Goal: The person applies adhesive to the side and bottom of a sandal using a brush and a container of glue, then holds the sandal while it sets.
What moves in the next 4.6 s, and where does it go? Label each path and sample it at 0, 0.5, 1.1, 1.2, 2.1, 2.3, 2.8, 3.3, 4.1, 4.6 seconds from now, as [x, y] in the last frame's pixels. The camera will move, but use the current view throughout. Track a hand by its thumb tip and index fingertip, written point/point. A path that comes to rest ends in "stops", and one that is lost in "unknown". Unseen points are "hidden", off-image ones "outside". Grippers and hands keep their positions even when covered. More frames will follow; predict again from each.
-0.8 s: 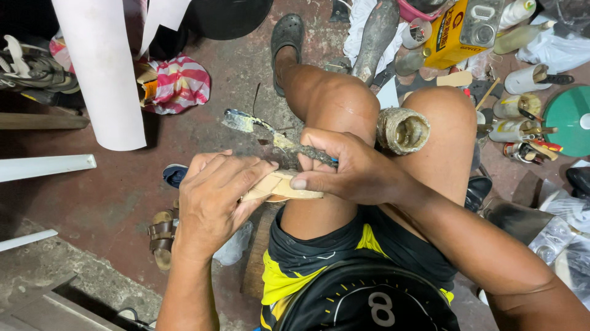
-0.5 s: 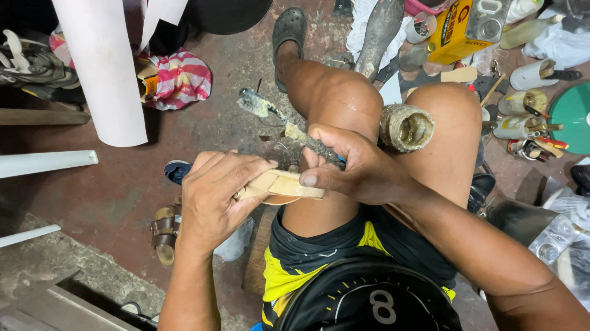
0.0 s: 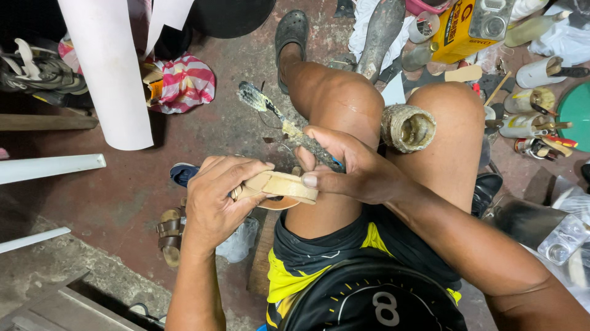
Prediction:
beige sandal: [277, 188] [275, 189] [266, 186] [252, 185] [255, 180] [268, 186] [285, 191] [285, 190] [175, 161] [243, 119]
glue-crusted brush: [290, 129] [283, 131] [282, 125] [287, 117] [325, 99] [289, 113] [283, 128] [284, 126] [377, 128] [384, 104]
left hand: [272, 195]/[265, 164] [271, 195]/[264, 166] [261, 191]/[253, 167] [245, 187]/[238, 167] [247, 190]/[234, 168] [263, 193]/[252, 167] [273, 202]/[276, 170] [272, 203]/[271, 171] [189, 177]/[167, 141] [200, 123]/[214, 102]
right hand: [306, 182]/[302, 165] [306, 186]/[286, 151] [308, 191]/[295, 166] [314, 176]/[308, 163] [313, 144]/[316, 139] [291, 160]/[299, 141] [293, 179]/[308, 150] [293, 179]/[304, 150] [379, 150]/[364, 154] [358, 159]/[354, 120]

